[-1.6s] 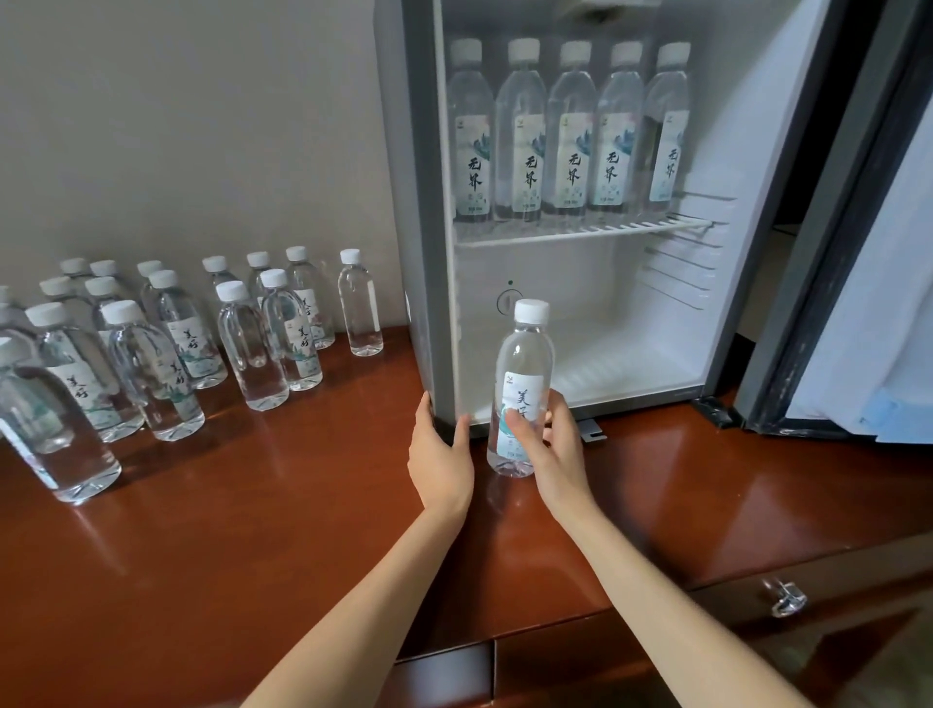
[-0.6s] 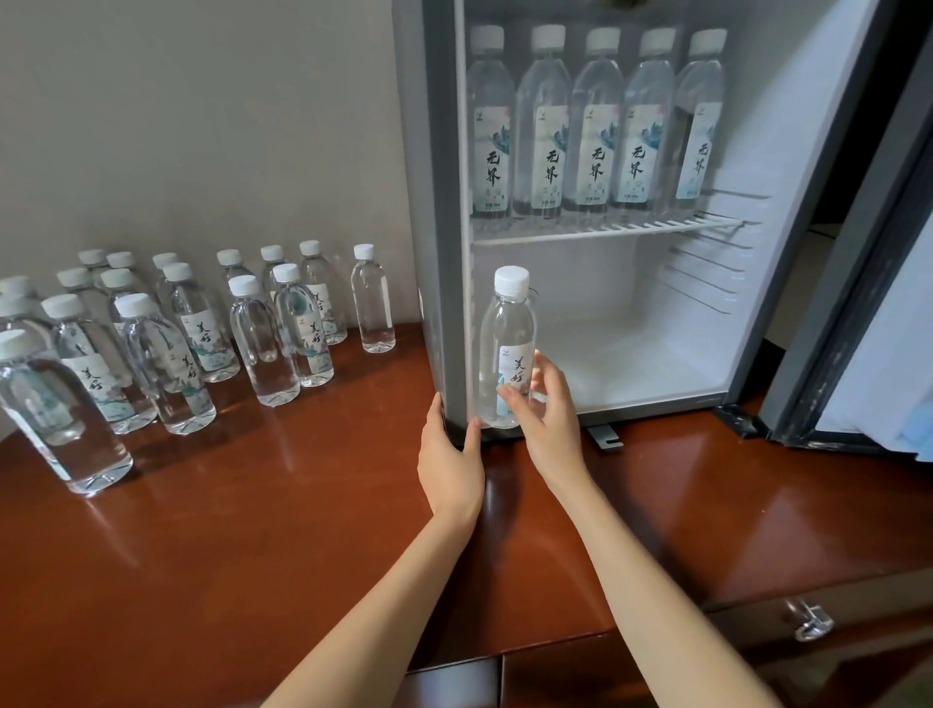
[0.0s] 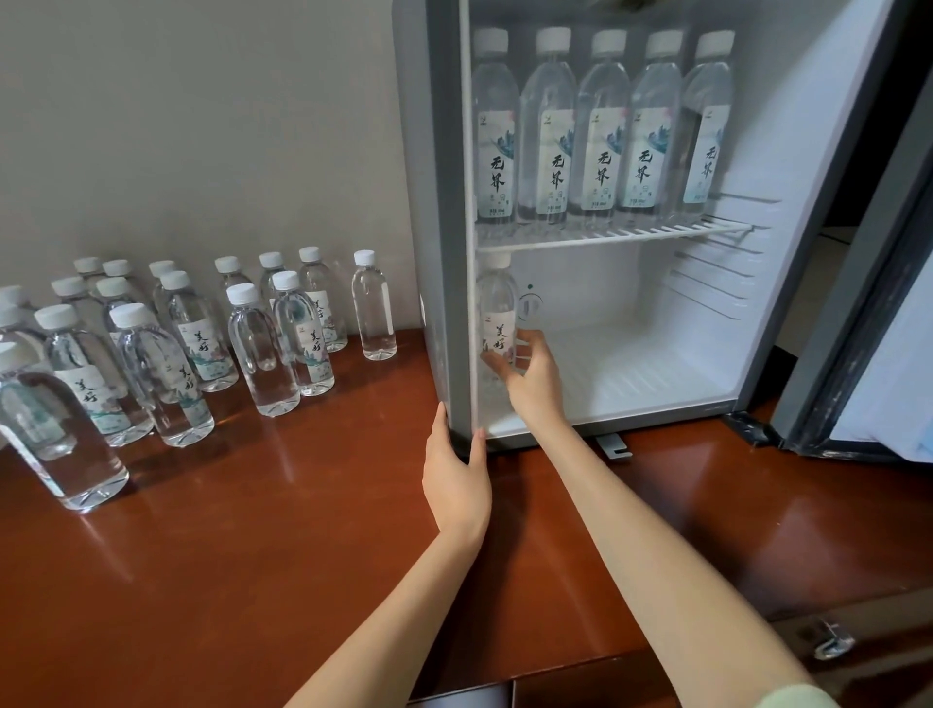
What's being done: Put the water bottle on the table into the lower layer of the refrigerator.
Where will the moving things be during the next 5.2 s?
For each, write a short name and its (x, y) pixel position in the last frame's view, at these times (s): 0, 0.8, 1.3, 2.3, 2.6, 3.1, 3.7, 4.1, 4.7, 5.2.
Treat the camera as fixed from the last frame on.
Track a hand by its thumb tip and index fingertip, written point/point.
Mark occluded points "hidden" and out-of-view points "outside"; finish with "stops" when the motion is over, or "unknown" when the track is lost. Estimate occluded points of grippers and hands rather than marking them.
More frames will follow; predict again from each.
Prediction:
clear water bottle with white cap: (497, 318) (487, 301) stops
clear water bottle with white cap: (303, 334) (303, 334) (303, 334) (303, 334) (303, 334) (303, 334) (303, 334) (305, 341) (306, 377) (311, 417)
left hand: (480, 427)/(443, 399) (478, 427)/(443, 398) (478, 427)/(442, 397) (315, 509)/(309, 478) (233, 508)/(225, 478) (286, 432)/(267, 407) (297, 413)/(280, 387) (295, 410)/(276, 384) (309, 411)/(298, 386) (317, 449)/(312, 425)
right hand: (481, 351)/(507, 336) (475, 322)/(490, 313) (474, 328)/(513, 305) (363, 484)/(358, 477) (290, 481)/(293, 470) (300, 400)/(317, 373) (311, 348)/(328, 338) (297, 357)/(309, 355) (312, 384)/(313, 395) (317, 426)/(318, 435)

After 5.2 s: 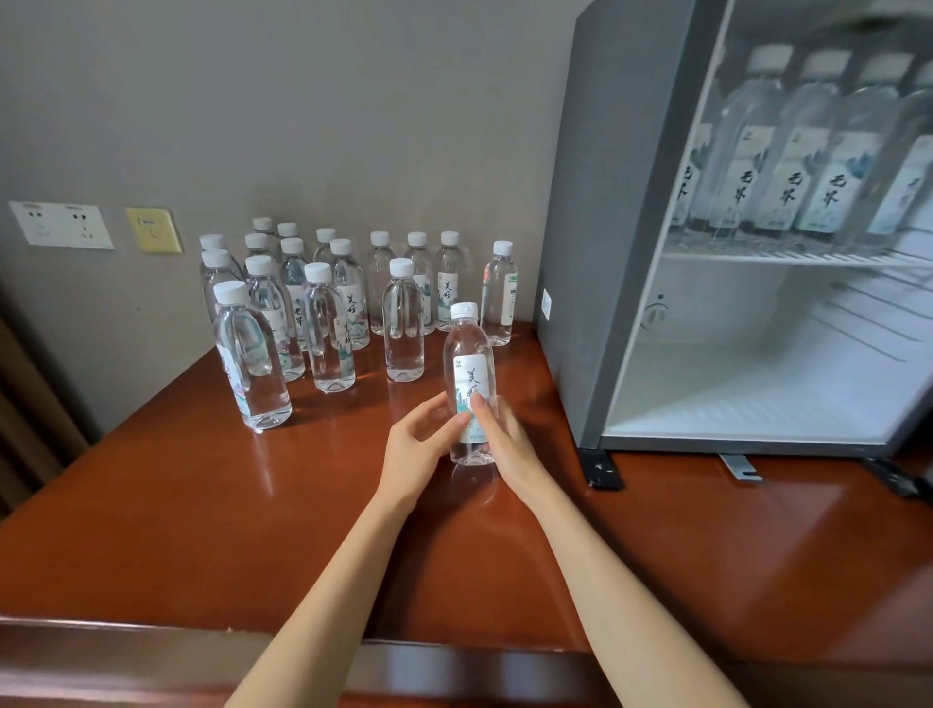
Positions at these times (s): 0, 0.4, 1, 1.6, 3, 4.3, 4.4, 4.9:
clear water bottle with white cap: (469, 385) (497, 409) (698, 443) (750, 417) (693, 338) (661, 307) stops
left hand: (471, 415)/(462, 393) (500, 445)/(496, 411) (686, 495)/(670, 442) (628, 474)/(645, 422) (639, 468)/(654, 421) (636, 469)/(652, 422) (637, 470)/(655, 424) (520, 481)/(533, 438)
right hand: (468, 395)/(462, 404) (491, 422)/(493, 435) (681, 455)/(669, 443) (738, 432)/(731, 439) (674, 372)/(694, 350) (646, 329)/(690, 323) (654, 338)/(688, 333) (663, 388)/(630, 408)

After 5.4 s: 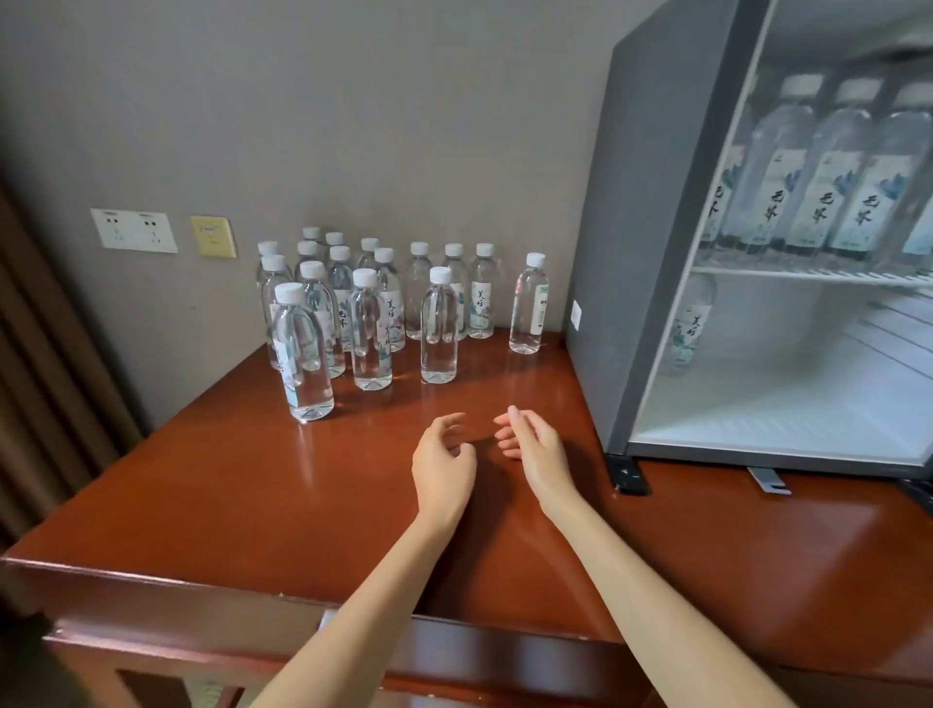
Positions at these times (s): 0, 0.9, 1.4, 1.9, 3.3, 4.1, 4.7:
clear water bottle with white cap: (529, 304) (529, 304) (535, 306) (521, 343) (531, 417) (544, 424) (707, 461)
left hand: (461, 449)/(465, 416) (480, 373)/(487, 343) (483, 369)/(488, 339) (489, 367)/(495, 359) (525, 449)/(510, 401) (536, 466)/(522, 427) (698, 508)/(682, 455)
right hand: (511, 410)/(495, 427) (499, 326)/(547, 321) (513, 321)/(542, 326) (537, 336)/(503, 350) (524, 433)/(515, 407) (532, 448)/(531, 424) (687, 491)/(691, 460)

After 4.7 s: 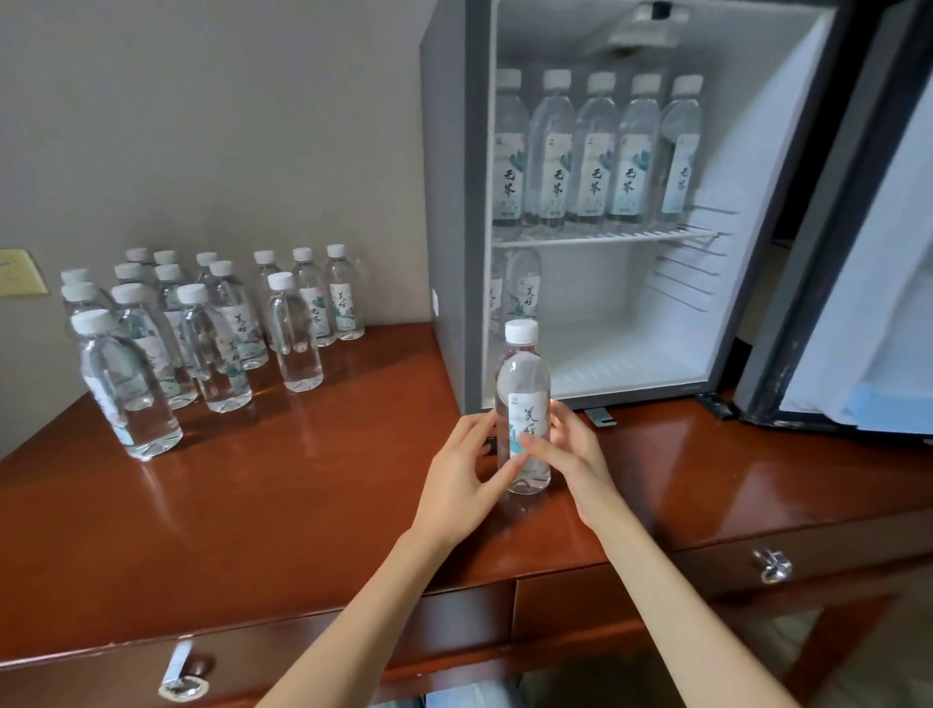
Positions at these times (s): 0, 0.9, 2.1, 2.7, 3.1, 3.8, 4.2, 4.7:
clear water bottle with white cap: (523, 409) (610, 346) (573, 303) (561, 292) stops
left hand: (525, 451)/(512, 409) (544, 413)/(543, 388) (540, 418)/(543, 384) (538, 422)/(542, 390) (537, 421)/(542, 389) (529, 435)/(539, 401) (469, 469)/(476, 439) (309, 480)/(316, 445)
right hand: (516, 439)/(524, 412) (588, 369)/(616, 358) (552, 345)/(579, 333) (543, 319)/(563, 310) (541, 320)/(567, 306) (565, 352)/(568, 347) (520, 418)/(510, 421) (354, 449)/(350, 454)

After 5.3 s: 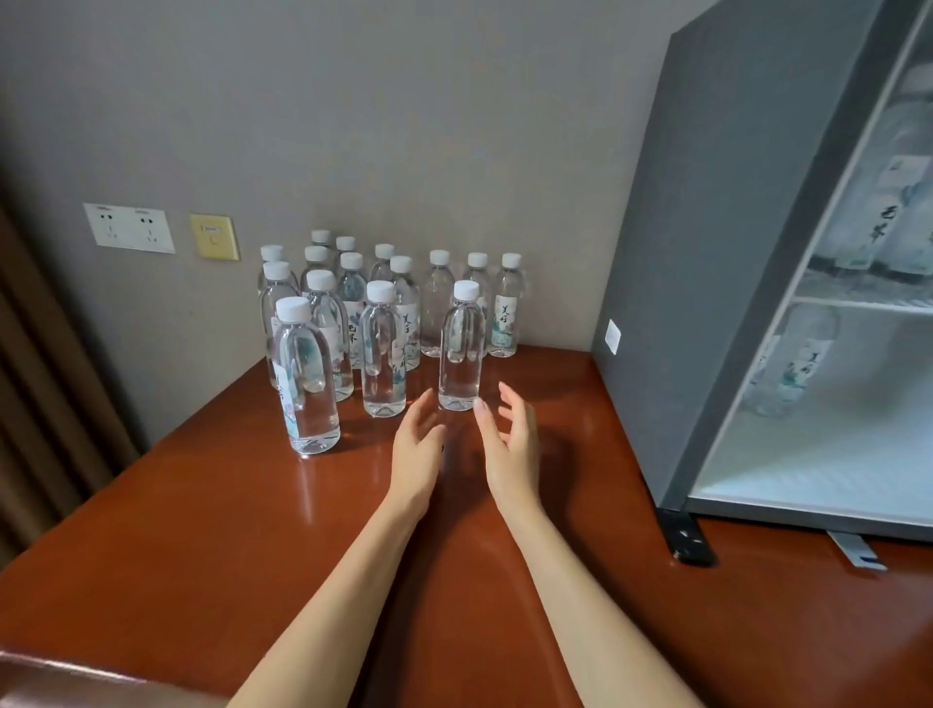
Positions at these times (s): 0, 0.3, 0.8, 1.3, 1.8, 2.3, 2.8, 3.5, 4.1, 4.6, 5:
clear water bottle with white cap: (462, 347) (462, 347) (472, 355) (481, 364) (489, 374) (497, 404) (558, 468) (868, 526) outside outside outside
left hand: (439, 431)/(431, 390) (444, 402)/(425, 361) (440, 383)/(454, 373) (467, 377)/(470, 365) (482, 391)/(472, 375) (481, 425)/(476, 406) (533, 495)/(533, 465) (754, 573)/(785, 533) (768, 510)/(780, 474) (782, 504)/(799, 487) (783, 506)/(797, 488)
right hand: (479, 402)/(496, 385) (477, 379)/(485, 365) (480, 374)/(491, 361) (479, 379)/(483, 372) (493, 373)/(477, 389) (485, 406)/(478, 418) (538, 483)/(540, 476) (820, 524)/(789, 516) (912, 482)/(890, 492) (894, 471)/(910, 470) (902, 464)/outside

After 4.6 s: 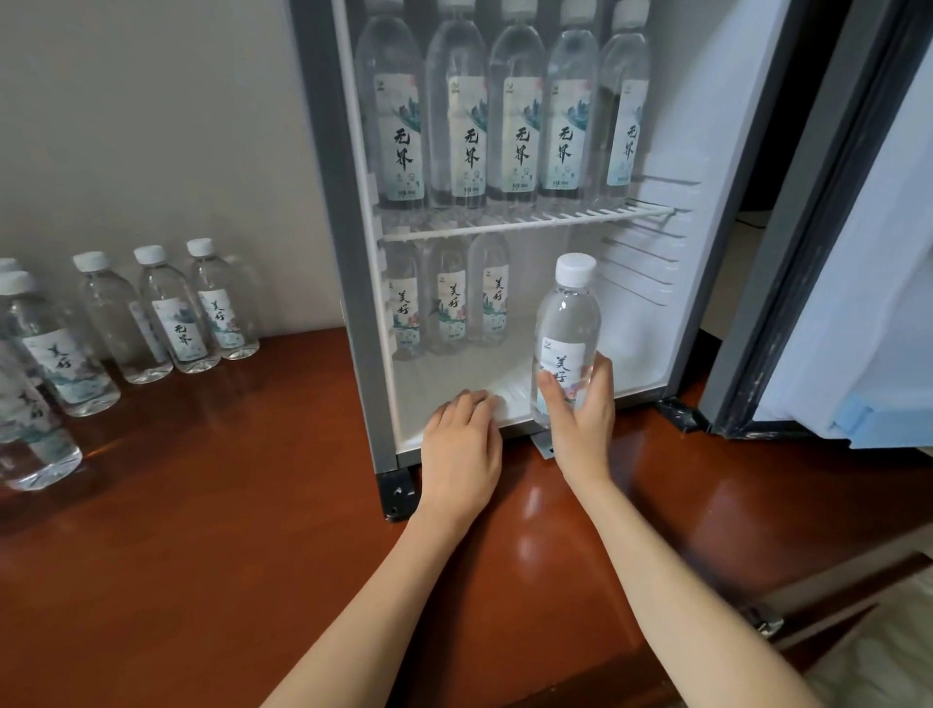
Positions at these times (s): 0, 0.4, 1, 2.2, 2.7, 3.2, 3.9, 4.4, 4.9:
clear water bottle with white cap: (564, 343) (572, 332) (563, 306) (530, 280) (527, 281) (528, 284) (528, 284) (528, 284) hidden
left hand: (485, 428)/(495, 408) (486, 430)/(495, 409) (487, 432)/(495, 408) (493, 432)/(496, 408) (494, 431)/(495, 406) (492, 433)/(495, 407) (319, 527)/(336, 475) outside outside
right hand: (541, 372)/(565, 364) (554, 363)/(596, 333) (534, 364)/(581, 330) (503, 334)/(557, 280) (524, 321)/(554, 279) (534, 323)/(573, 295) (396, 446)/(376, 444) outside outside

